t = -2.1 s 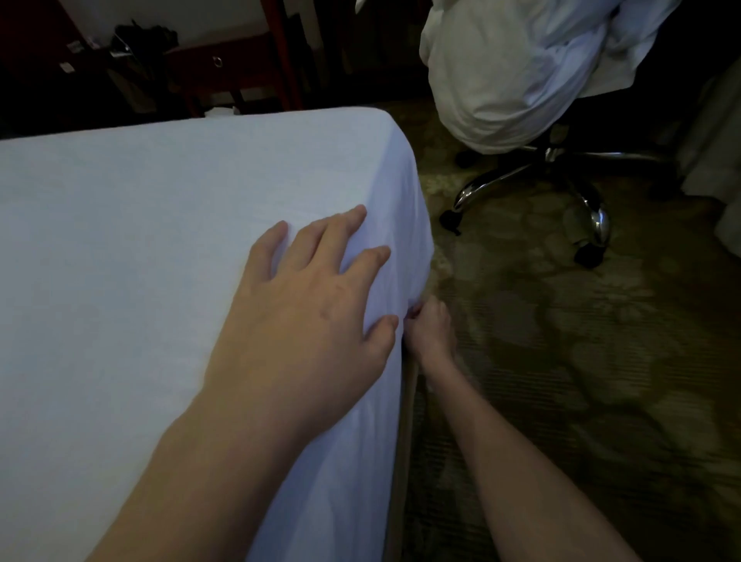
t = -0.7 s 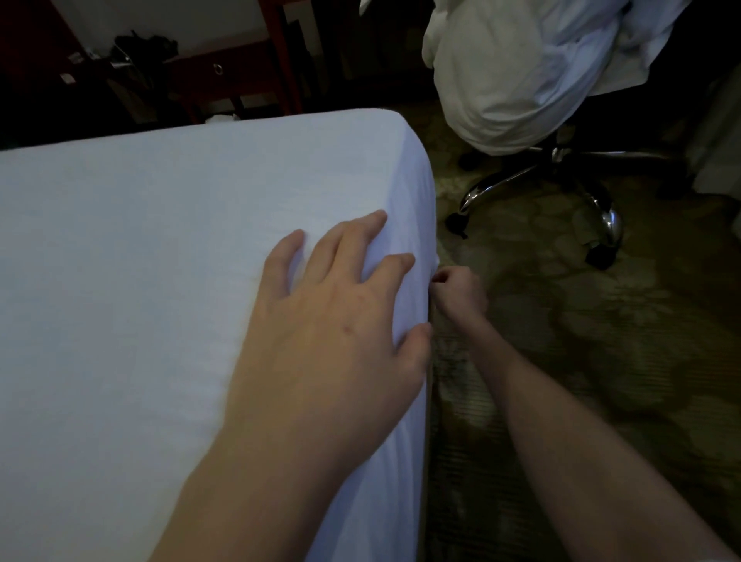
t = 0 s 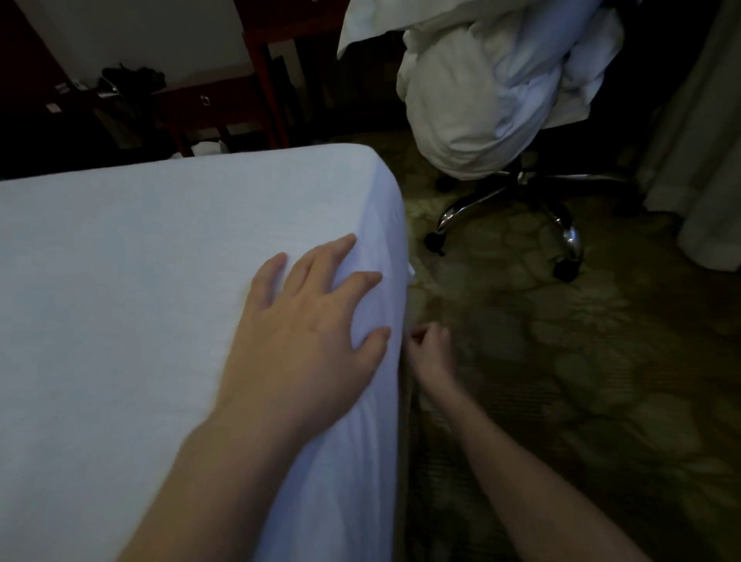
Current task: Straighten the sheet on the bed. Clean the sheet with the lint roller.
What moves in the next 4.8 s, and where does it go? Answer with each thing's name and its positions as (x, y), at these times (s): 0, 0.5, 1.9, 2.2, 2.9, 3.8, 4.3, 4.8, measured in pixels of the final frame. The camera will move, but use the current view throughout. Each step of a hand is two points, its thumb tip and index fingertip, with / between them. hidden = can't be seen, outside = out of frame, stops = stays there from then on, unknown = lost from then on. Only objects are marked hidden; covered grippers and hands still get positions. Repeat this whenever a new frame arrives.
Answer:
left hand: (387, 326)/(375, 279) (565, 561)/(469, 412) unknown
right hand: (401, 331)/(412, 337) outside unknown

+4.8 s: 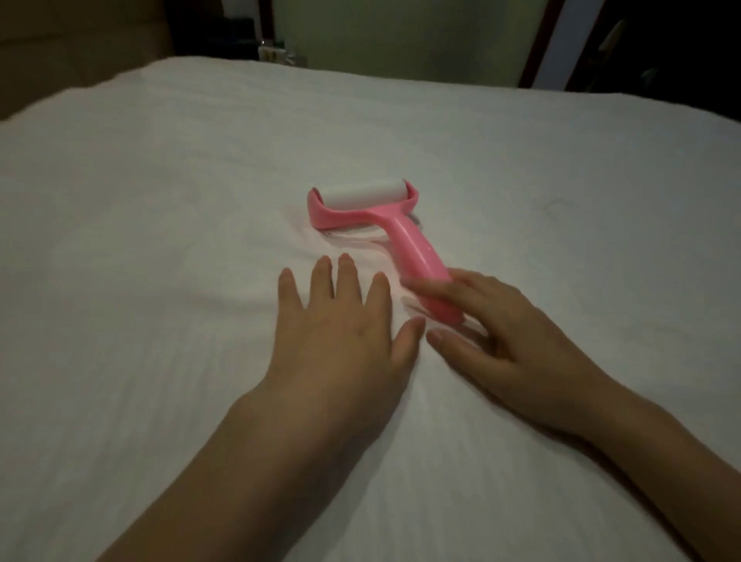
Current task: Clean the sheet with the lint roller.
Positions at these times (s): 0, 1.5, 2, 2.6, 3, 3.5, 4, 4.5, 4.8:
pink lint roller: (387, 217) outside outside outside outside hidden hidden outside (44, 103)
left hand: (416, 308)/(384, 258) outside outside outside outside unknown
right hand: (424, 331)/(397, 270) (36, 232)/(42, 151) outside outside outside unknown

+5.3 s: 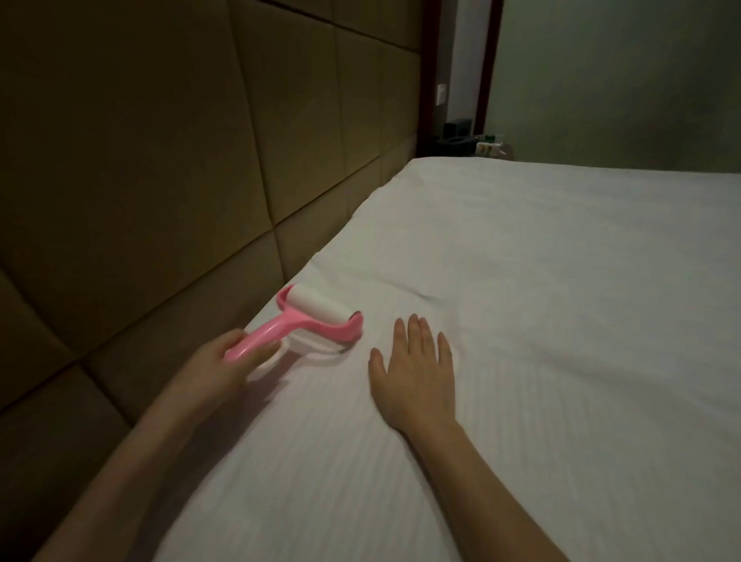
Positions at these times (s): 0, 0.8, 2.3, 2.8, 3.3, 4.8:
pink lint roller: (296, 320) (328, 282) (463, 412) (481, 401) (481, 411) hidden
left hand: (277, 343)/(274, 361) (318, 294)/(309, 284) (475, 469)/(458, 429) (491, 454)/(447, 453) (487, 434)/(448, 450) unknown
right hand: (377, 344)/(403, 313) (387, 347)/(404, 306) (568, 388)/(575, 352) (588, 427)/(590, 445) (541, 466)/(547, 465) unknown

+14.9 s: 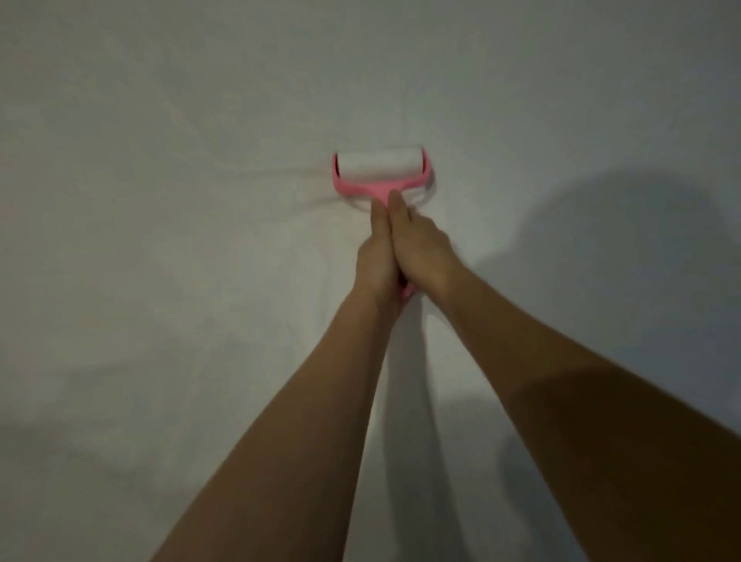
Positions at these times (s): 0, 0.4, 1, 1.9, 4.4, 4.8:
pink lint roller: hidden hidden hidden (231, 91) (437, 104) (571, 478)

